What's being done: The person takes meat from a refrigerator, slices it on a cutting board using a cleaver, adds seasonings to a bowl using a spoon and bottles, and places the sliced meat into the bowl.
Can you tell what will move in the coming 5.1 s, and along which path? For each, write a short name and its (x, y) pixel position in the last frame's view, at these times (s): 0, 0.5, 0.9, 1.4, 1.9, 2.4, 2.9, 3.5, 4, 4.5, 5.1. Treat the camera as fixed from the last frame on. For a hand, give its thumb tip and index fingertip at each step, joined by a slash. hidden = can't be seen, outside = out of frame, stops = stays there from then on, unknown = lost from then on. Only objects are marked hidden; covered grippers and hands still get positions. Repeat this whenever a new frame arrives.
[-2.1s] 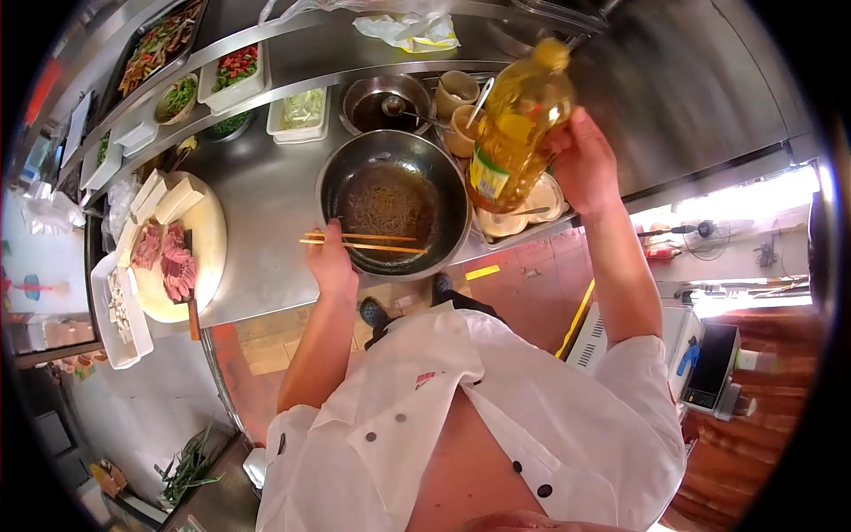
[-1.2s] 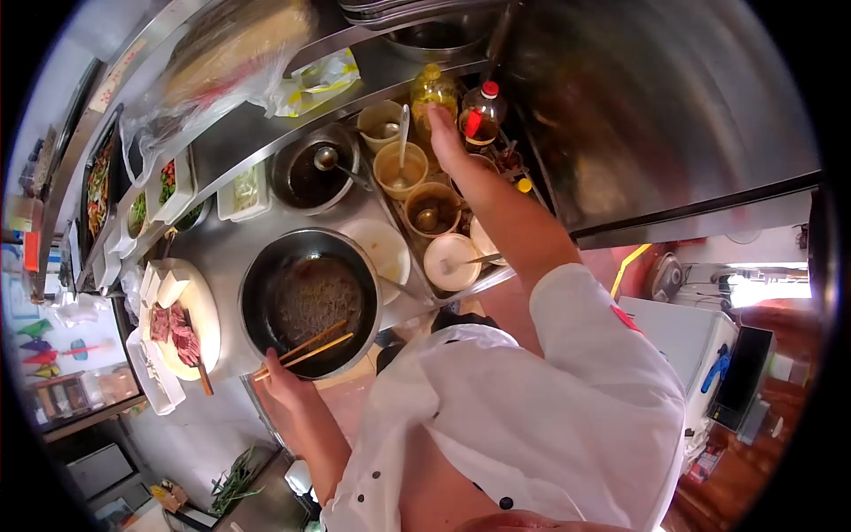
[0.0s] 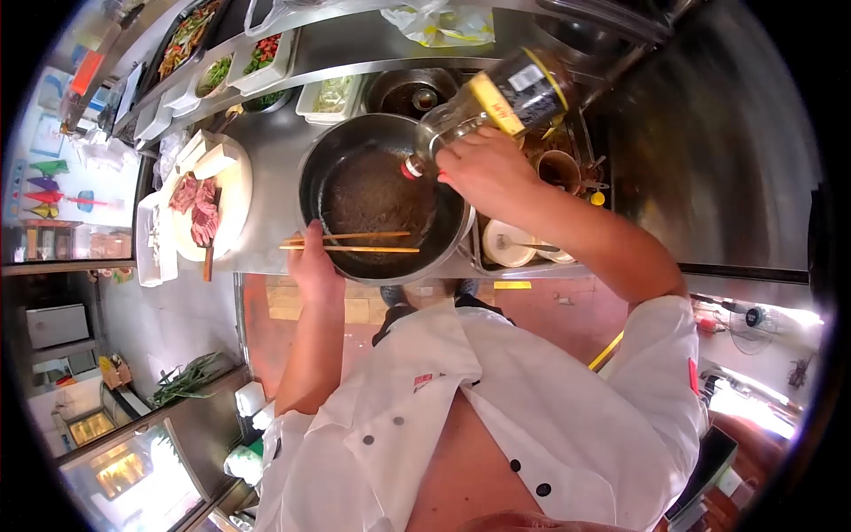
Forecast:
red-capped brown sauce bottle: (495, 106) (434, 107) (524, 139) (606, 105) (580, 133) stops
large steel mixing bowl: (383, 198) (354, 199) (389, 203) (363, 228) (359, 241) (451, 316) (475, 485) outside outside stops
pair of wooden chopsticks: (350, 242) (298, 249) (338, 241) (338, 271) (323, 282) (392, 357) (447, 519) outside outside stops
left hand: (313, 221)/(313, 219) (280, 226)/(281, 224) (323, 216)/(323, 217) (304, 254)/(308, 252) (294, 260)/(298, 256) (393, 316)/(396, 309) (472, 505)/(472, 499) outside outside outside outside
right hand: (451, 174)/(456, 166) (380, 181)/(387, 168) (605, 146)/(576, 158) (629, 108)/(614, 109) (584, 189)/(585, 182) (449, 454)/(445, 451) (359, 496)/(356, 493) outside outside outside outside

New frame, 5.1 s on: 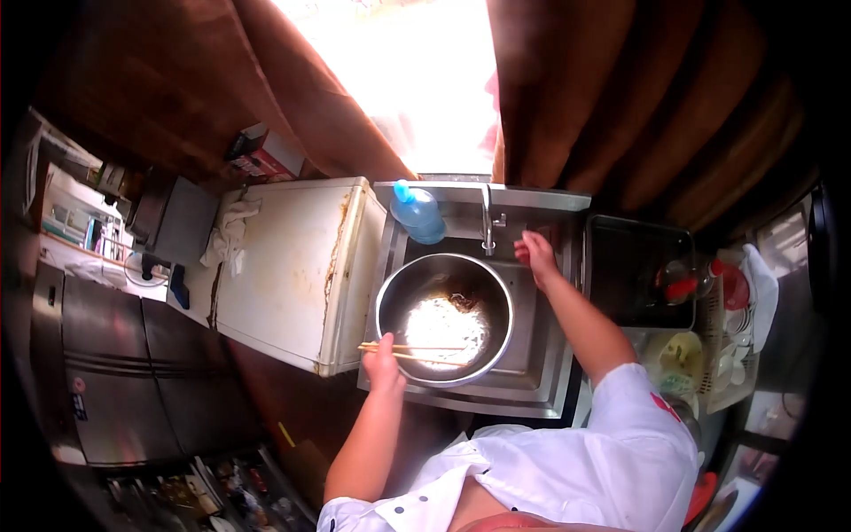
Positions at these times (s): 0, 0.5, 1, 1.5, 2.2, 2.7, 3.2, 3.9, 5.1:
large steel mixing bowl: (444, 319) (325, 454) outside outside outside outside stops
pair of wooden chopsticks: (412, 352) (328, 491) outside outside outside outside (225, 529) stops
left hand: (387, 335)/(388, 336) (300, 498)/(305, 490) outside outside outside outside outside outside outside
right hand: (525, 234)/(520, 234) (433, 425)/(434, 424) (374, 470)/(380, 468) (263, 493)/(268, 492) (260, 477)/(264, 479) (253, 461)/(260, 462) (224, 483)/(227, 484) outside outside

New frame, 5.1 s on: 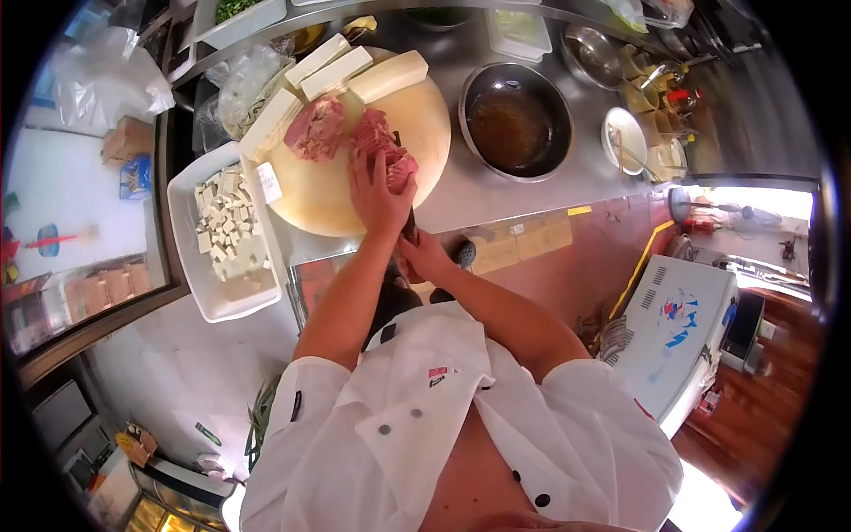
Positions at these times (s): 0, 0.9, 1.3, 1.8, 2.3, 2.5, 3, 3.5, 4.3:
cleaver with wooden handle: (403, 199) (501, 201) (566, 180) (590, 177) (638, 184) (631, 188) (634, 187) (631, 188) (563, 185)
large pile of sliced meat: (391, 162) (469, 151) (532, 116) (518, 102) (510, 116) (528, 115) (512, 119) (502, 118) (507, 125)
left hand: (410, 176)/(385, 148) (503, 151)/(495, 132) (524, 112)/(535, 100) (516, 79)/(532, 89) (525, 104)/(530, 108) (550, 105)/(552, 103) (530, 96)/(524, 104) (518, 95)/(499, 100) (407, 124)/(398, 105)
right hand: (399, 236)/(404, 250) (504, 224)/(513, 238) (581, 203)/(583, 215) (609, 219)/(609, 227) (643, 215)/(644, 229) (635, 221)/(637, 236) (638, 218)/(641, 231) (638, 221)/(640, 233) (588, 219)/(587, 222)

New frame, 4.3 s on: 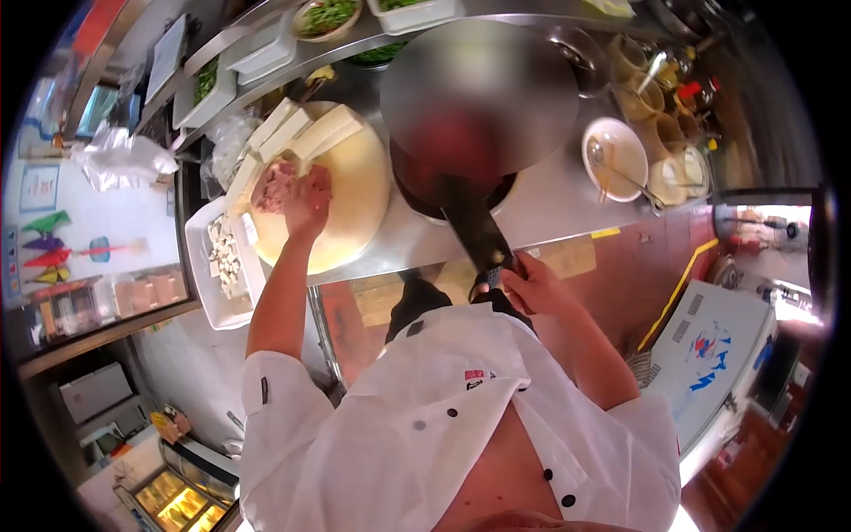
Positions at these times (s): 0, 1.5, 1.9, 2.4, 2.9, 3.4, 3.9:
cleaver with wooden handle: (479, 233) (356, 239) (482, 216) (589, 223) (591, 236) (592, 228) (460, 232)
small bunch of meat slices: (316, 188) (335, 206) (448, 138) (452, 144) (453, 137) (454, 140) hidden
left hand: (324, 184)/(313, 169) (351, 205)/(333, 186) (449, 138)/(444, 125) (453, 132)/(459, 126) (446, 127)/(447, 113) (434, 110)/(432, 107) (287, 203)/(270, 184)
right hand: (503, 273)/(507, 274) (362, 269)/(377, 275) (488, 249)/(500, 259) (589, 258)/(594, 270) (591, 274)/(595, 286) (593, 266)/(595, 278) (486, 270)/(488, 244)

